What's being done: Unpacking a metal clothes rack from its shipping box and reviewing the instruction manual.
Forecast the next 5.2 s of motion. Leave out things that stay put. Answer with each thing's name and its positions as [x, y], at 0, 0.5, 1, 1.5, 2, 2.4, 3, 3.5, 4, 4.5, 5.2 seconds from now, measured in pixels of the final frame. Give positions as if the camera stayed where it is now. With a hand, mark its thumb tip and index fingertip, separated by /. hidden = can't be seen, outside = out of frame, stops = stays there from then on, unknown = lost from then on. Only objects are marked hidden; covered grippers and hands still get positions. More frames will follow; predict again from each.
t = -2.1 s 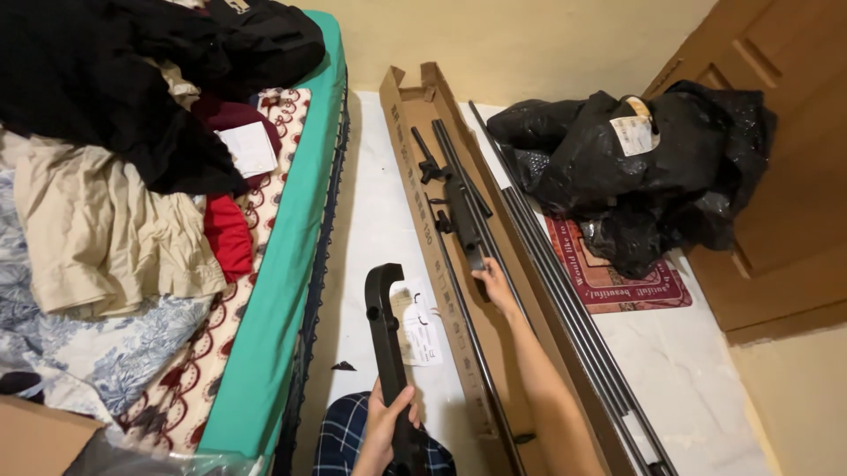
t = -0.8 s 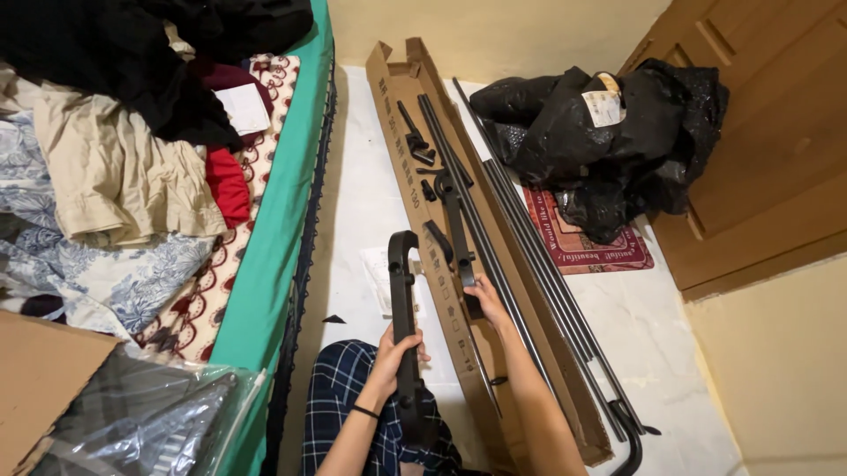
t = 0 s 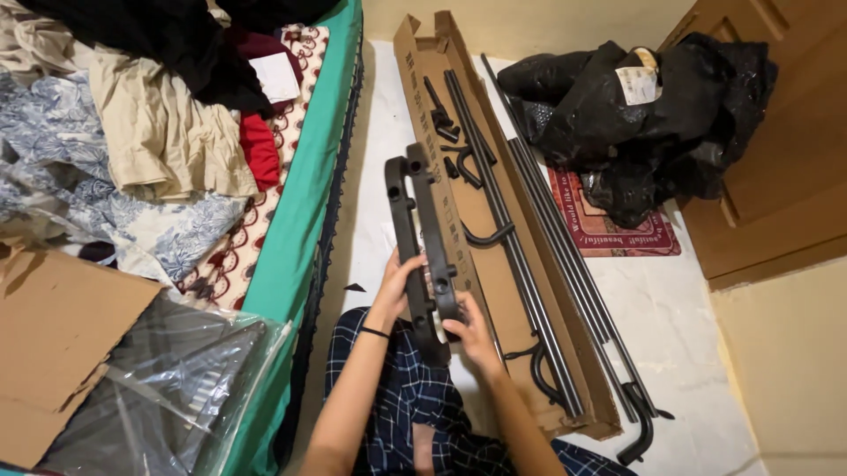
black plastic rack base: [409, 251] [368, 230] [358, 219] [358, 219] [366, 209] stops
black plastic rack base: [431, 235] [388, 221] [377, 214] [375, 212] [381, 203] stops
curved black hook piece: [487, 239] [487, 239] [487, 239] [487, 239] [487, 239] [487, 239] [487, 234] [484, 218] [500, 249] [499, 260] [499, 260]
short metal rod: [472, 248] [472, 248] [472, 248] [472, 248] [472, 248] [472, 248] [472, 248] [472, 248] [472, 248] [475, 247] [498, 195]
long cardboard shipping box: [492, 225] [492, 225] [492, 225] [492, 225] [492, 225] [492, 225] [493, 219] [487, 203] [493, 208] [488, 212] [482, 221]
left hand: [423, 259]/[420, 246] [391, 215]/[380, 201] [384, 211]/[373, 199] [382, 208]/[376, 209] [431, 250]/[417, 228] [463, 310]/[461, 296] [451, 310]/[449, 293] [450, 311]/[449, 295] [452, 310]/[449, 295] [451, 309]/[451, 295] [457, 302]/[453, 290]
right hand: [444, 321]/[447, 302] [415, 301]/[422, 281] [486, 337]/[497, 322] [479, 341]/[490, 323] [455, 348]/[473, 316] [480, 334]/[480, 329] [474, 253]/[473, 240] [479, 239]/[486, 235] [488, 262]/[499, 258] [474, 282]/[488, 275] [515, 292]/[520, 286]

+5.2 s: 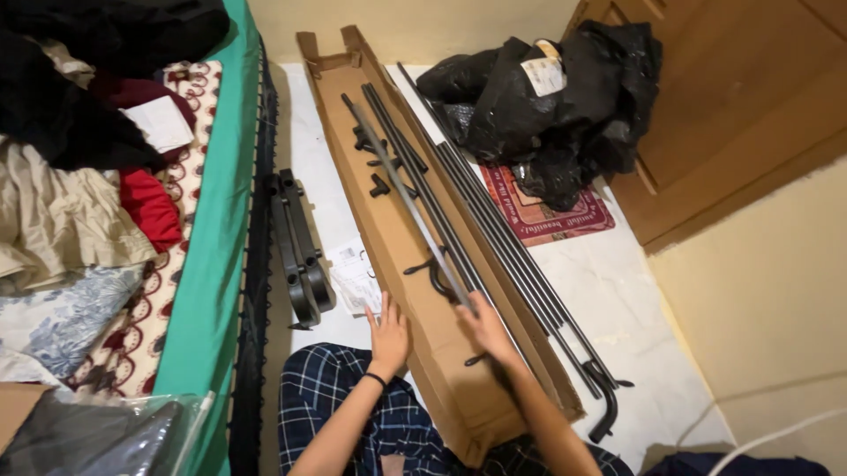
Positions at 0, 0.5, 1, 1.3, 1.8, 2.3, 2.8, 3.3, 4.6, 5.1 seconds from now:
short metal rod: [417, 218] [567, 219] [524, 248] [509, 231] [500, 216] hidden hidden hidden hidden hidden
pair of long metal poles: [450, 238] [450, 238] [450, 238] [450, 238] [450, 238] [450, 238] [447, 226] [454, 233] [521, 183] [534, 250]
long cardboard shipping box: [416, 241] [425, 238] [424, 239] [428, 238] [432, 232] [425, 233] [425, 234] [424, 240] [422, 237] [420, 244]
left hand: [407, 328]/[401, 316] [511, 324]/[541, 312] [484, 348]/[497, 335] [481, 351]/[497, 334] [483, 355]/[501, 332] [487, 357]/[510, 334] [458, 364]/[455, 349] [451, 366]/[447, 354] [446, 364]/[442, 353] [444, 373]/[441, 354]
right hand: [461, 307]/[465, 299] [580, 317]/[588, 315] [522, 297]/[531, 294] [505, 274]/[515, 271] [496, 252]/[506, 244] [506, 255]/[511, 249] [481, 315]/[489, 292] [483, 307]/[493, 287] [593, 318]/[597, 298] [576, 324]/[581, 304]

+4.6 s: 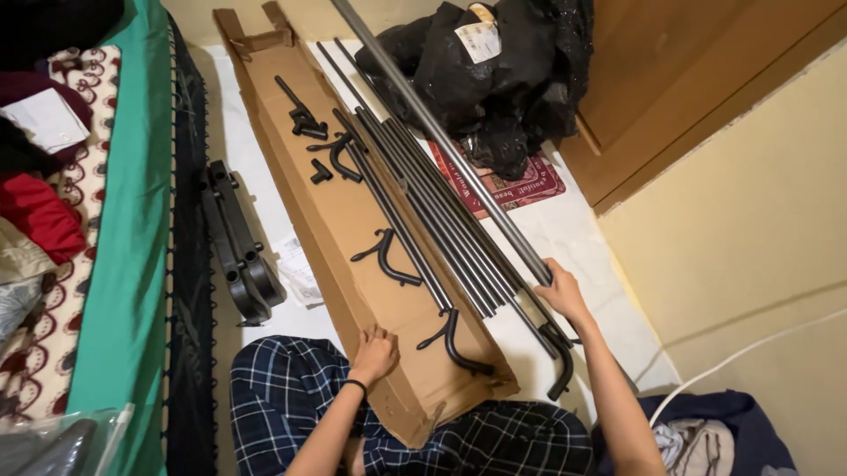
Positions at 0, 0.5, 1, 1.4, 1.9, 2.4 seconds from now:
pair of long metal poles: [454, 156] [479, 224] [479, 221] [484, 211] [481, 208] [475, 218]
long cardboard shipping box: [363, 222] [361, 230] [356, 235] stops
left hand: [398, 350]/[393, 339] [396, 359]/[392, 340] [398, 367]/[396, 348] [394, 369]/[395, 351] [396, 374]/[396, 354] [401, 374]/[402, 355]
right hand: [536, 287]/[539, 267] [524, 293]/[528, 274] [528, 289]/[531, 272] [528, 273]/[530, 259] [520, 267]/[525, 257] [507, 269]/[517, 256]

